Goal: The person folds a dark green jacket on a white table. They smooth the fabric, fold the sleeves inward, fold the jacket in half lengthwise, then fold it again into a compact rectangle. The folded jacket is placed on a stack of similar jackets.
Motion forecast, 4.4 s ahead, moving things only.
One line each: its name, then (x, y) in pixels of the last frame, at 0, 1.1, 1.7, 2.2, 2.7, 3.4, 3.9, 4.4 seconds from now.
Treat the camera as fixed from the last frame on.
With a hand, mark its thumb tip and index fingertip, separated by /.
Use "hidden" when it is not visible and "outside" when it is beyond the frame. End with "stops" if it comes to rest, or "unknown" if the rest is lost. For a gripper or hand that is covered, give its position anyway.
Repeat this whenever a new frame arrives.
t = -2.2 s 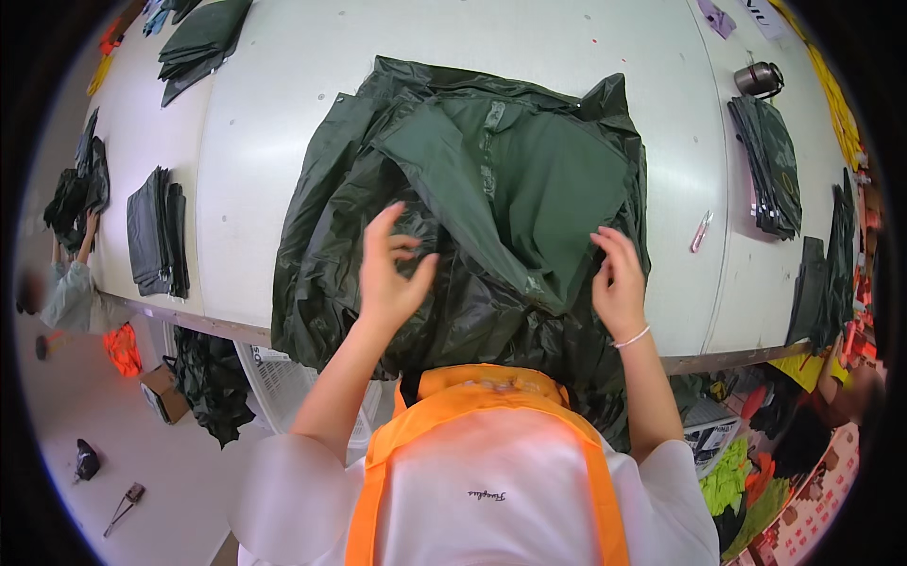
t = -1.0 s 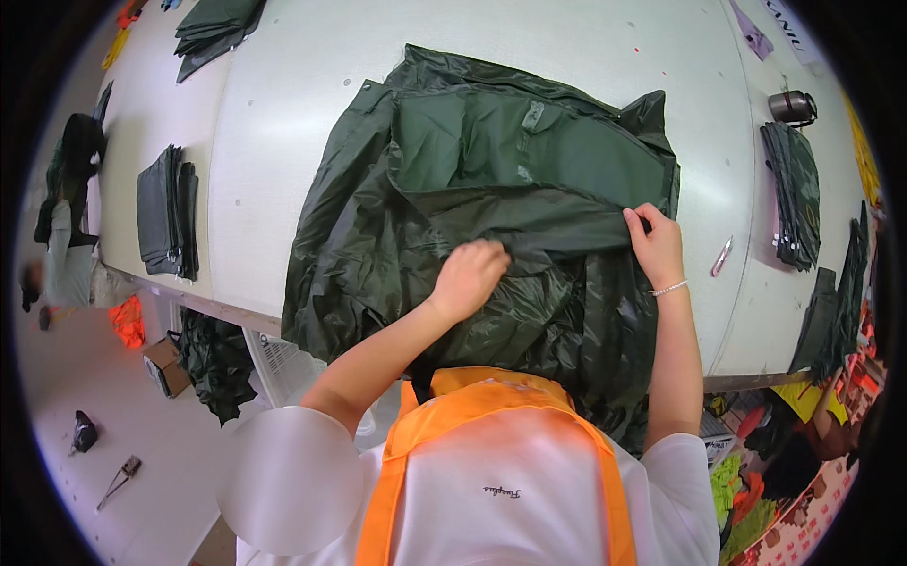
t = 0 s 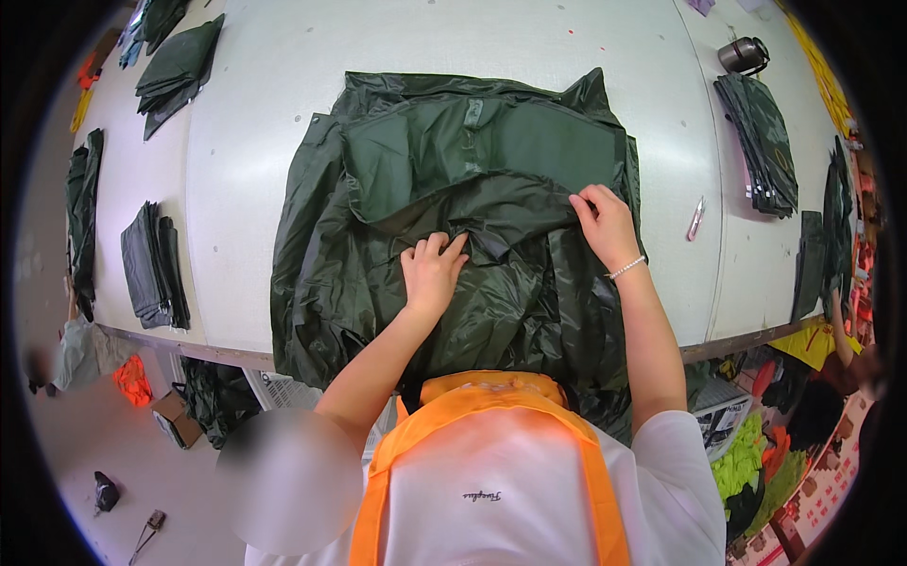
dark green rain jacket: (465, 248) (460, 247) (463, 249) (469, 236) (465, 240) (467, 241) (466, 242) (467, 223)
pink-handled thread snips: (696, 219) (696, 219) (696, 219) (702, 205) (640, 164) (495, 183) (489, 178) (539, 124)
left hand: (463, 258)/(462, 237) (380, 178)/(367, 176) (368, 185)/(350, 200) (461, 182)/(458, 169) (469, 180)/(465, 177) (471, 174)/(465, 175) (473, 175)/(467, 177) (410, 385)/(373, 388)
right hand: (573, 198)/(582, 202) (484, 281)/(480, 258) (500, 257)/(503, 253) (686, 202)/(699, 198) (632, 157)/(636, 148) (493, 194)/(496, 189) (493, 186)/(502, 189) (517, 128)/(525, 120)

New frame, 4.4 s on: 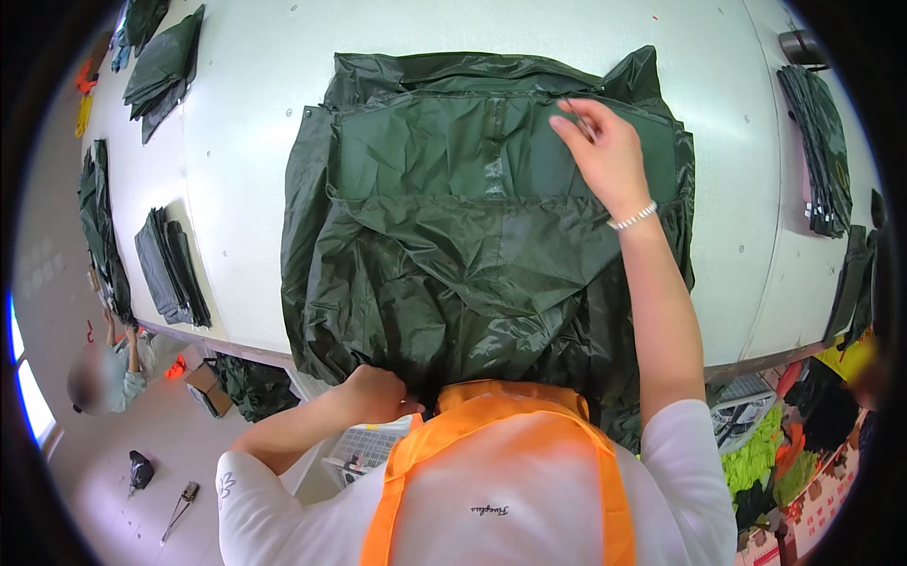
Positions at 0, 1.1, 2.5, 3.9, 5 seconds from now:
dark green rain jacket: (489, 238) (493, 232) (488, 227) (493, 231) (465, 251)
pink-handled thread snips: (581, 122) (540, 58) (538, 72) (512, 88) (746, 249)
left hand: (426, 405)/(389, 405) (513, 101)/(505, 89) (467, 101)/(463, 98) (496, 79)/(489, 82) (375, 303)/(382, 305)
right hand: (552, 121)/(562, 108) (539, 70)/(537, 72) (539, 81)/(542, 77) (519, 93)/(531, 95) (656, 216)/(650, 234)

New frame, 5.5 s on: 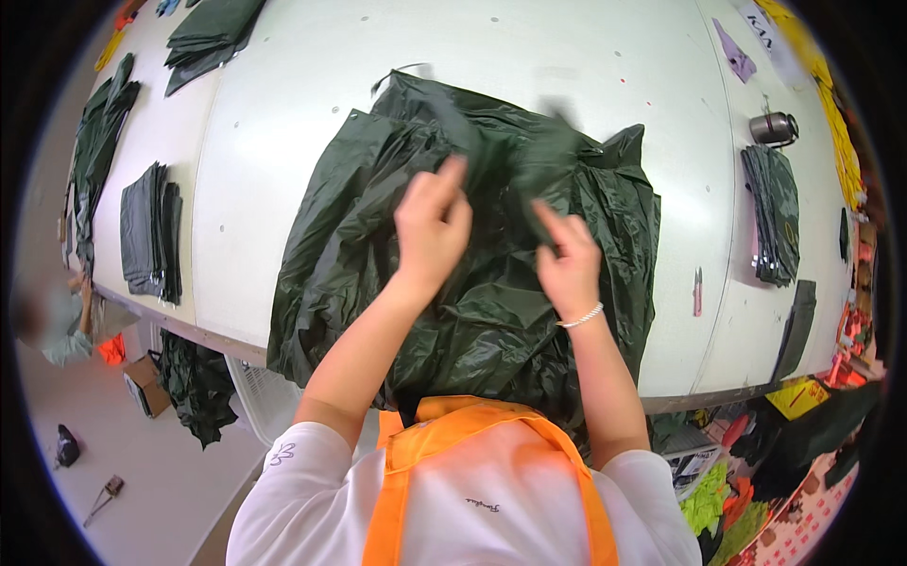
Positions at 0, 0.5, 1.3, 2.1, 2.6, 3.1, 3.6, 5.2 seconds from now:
dark green rain jacket: (479, 262) (481, 266) (479, 278) (486, 272) (486, 267) (491, 258) (486, 255) (509, 251)
left hand: (456, 194)/(459, 161) (491, 250)/(505, 224) (483, 257)/(485, 233) (492, 232)/(503, 210) (501, 192)/(503, 173) (491, 108)/(490, 104) (531, 177)/(530, 143) (546, 123)/(537, 123)
right hand: (547, 245)/(539, 211) (501, 316)/(502, 277) (501, 255)/(510, 247) (509, 207)/(517, 204) (514, 190)/(524, 181) (515, 180)/(523, 177) (535, 130)/(547, 134) (620, 155)/(625, 152)

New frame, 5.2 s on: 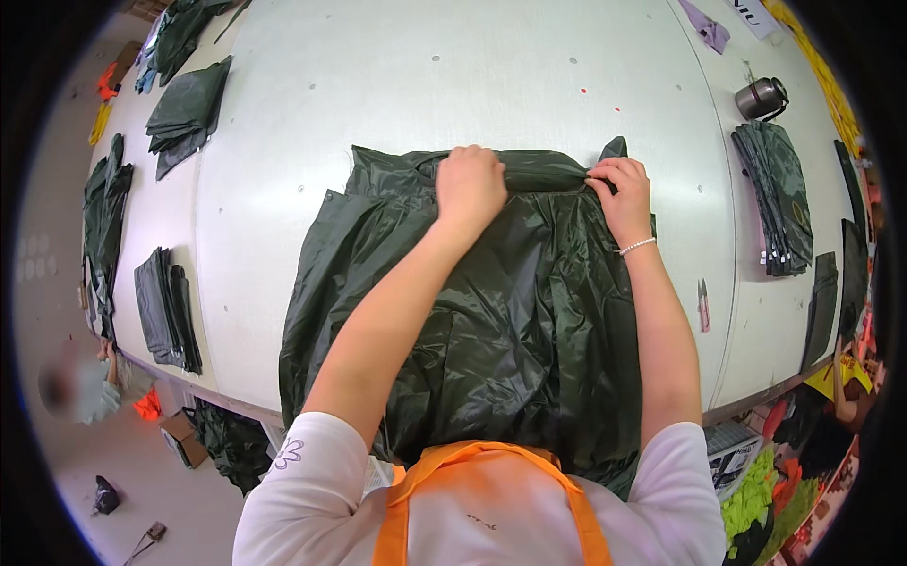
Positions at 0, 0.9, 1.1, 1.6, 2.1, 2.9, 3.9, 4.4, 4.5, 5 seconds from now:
dark green rain jacket: (479, 311) (478, 316) (483, 315) (474, 306) (459, 300) (430, 302) (434, 435) (466, 484) (469, 488) (497, 363)
pink-handled thread snips: (703, 306) (703, 306) (703, 306) (697, 302) (526, 162) (409, 150) (421, 485) (437, 525) (440, 526) (670, 259)
left hand: (500, 165)/(492, 167) (438, 167)/(431, 171) (427, 172)/(421, 171) (418, 173)/(416, 164) (414, 162)/(412, 161) (405, 159)/(402, 159) (395, 348)/(389, 339) (449, 406)/(442, 413) (451, 410)/(444, 418) (356, 270)/(317, 249)
right hand: (588, 179)/(593, 175) (595, 192)/(601, 192) (604, 194)/(610, 189) (693, 307)/(704, 298) (541, 168)/(548, 149) (434, 153)/(443, 139) (477, 379)/(500, 343) (483, 431)/(495, 424) (487, 432)/(499, 428) (656, 242)/(659, 237)

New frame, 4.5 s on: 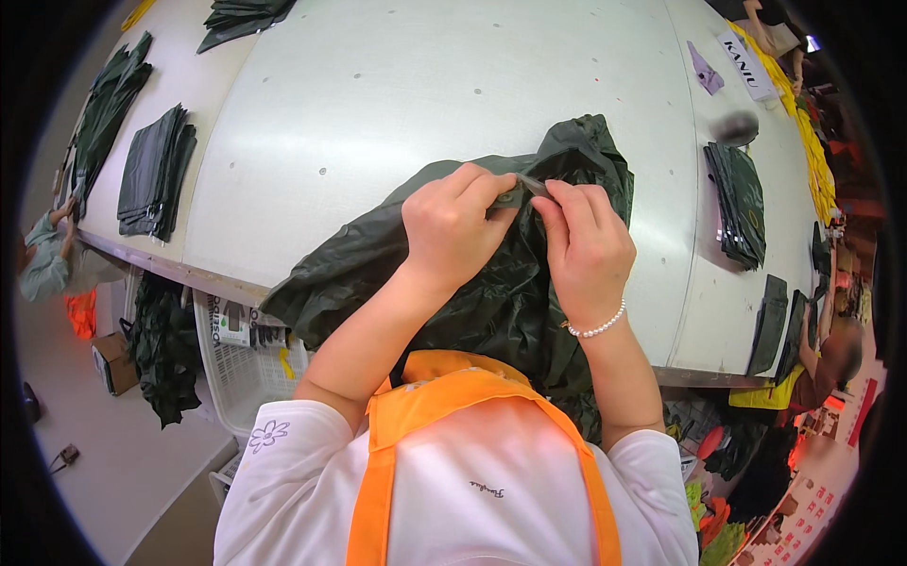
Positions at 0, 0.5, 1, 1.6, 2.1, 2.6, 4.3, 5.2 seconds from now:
dark green rain jacket: (496, 290) (507, 230) (522, 209) (549, 210) (489, 218) (540, 383) (505, 123) (437, 175)
pink-handled thread snips: (540, 191) (647, 196) (622, 150) (683, 252) (699, 270) stops
left hand: (502, 192)/(504, 181) (422, 111)/(402, 82) (577, 134)/(576, 97) (580, 129)/(591, 105) (573, 185)/(560, 188) (647, 546)/(655, 520) unknown
right hand: (538, 202)/(554, 188) (635, 194)/(637, 193) (608, 156)/(611, 148) (677, 254)/(684, 256) (562, 236)/(558, 222) (538, 287)/(539, 262) unknown

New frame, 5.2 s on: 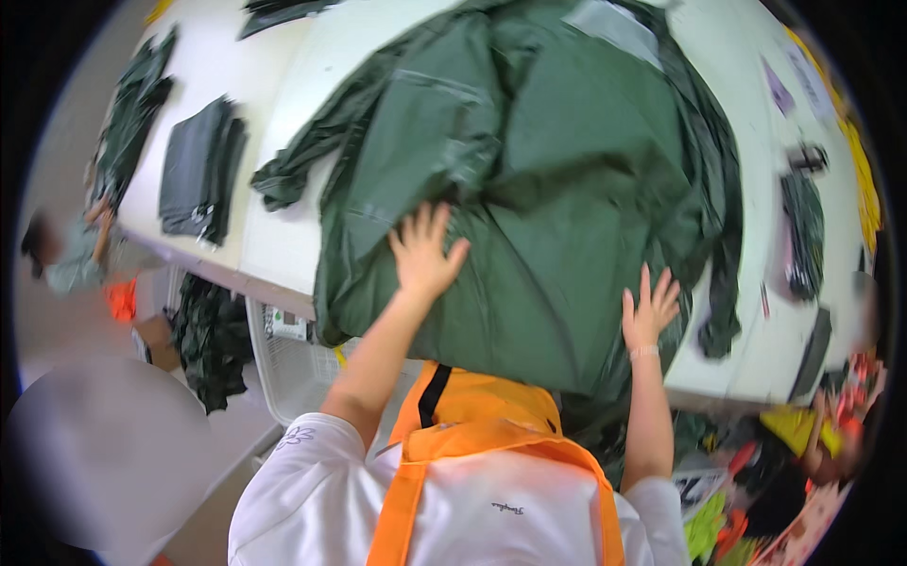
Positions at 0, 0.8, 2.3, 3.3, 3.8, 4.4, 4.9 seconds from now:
dark green rain jacket: (531, 191) (554, 217) (564, 270) (573, 263) (575, 264) (578, 257) (578, 258)
left hand: (465, 249)/(444, 211) (323, 221)/(315, 231) (554, 420)/(550, 404) (544, 354)/(545, 350) (571, 349)/(573, 348) stops
right hand: (627, 293)/(644, 268) (644, 344)/(656, 345) (553, 354)/(562, 355) (631, 364)/(631, 359) (579, 364)/(576, 374) (567, 379)/(575, 379) (569, 379)/(566, 381)

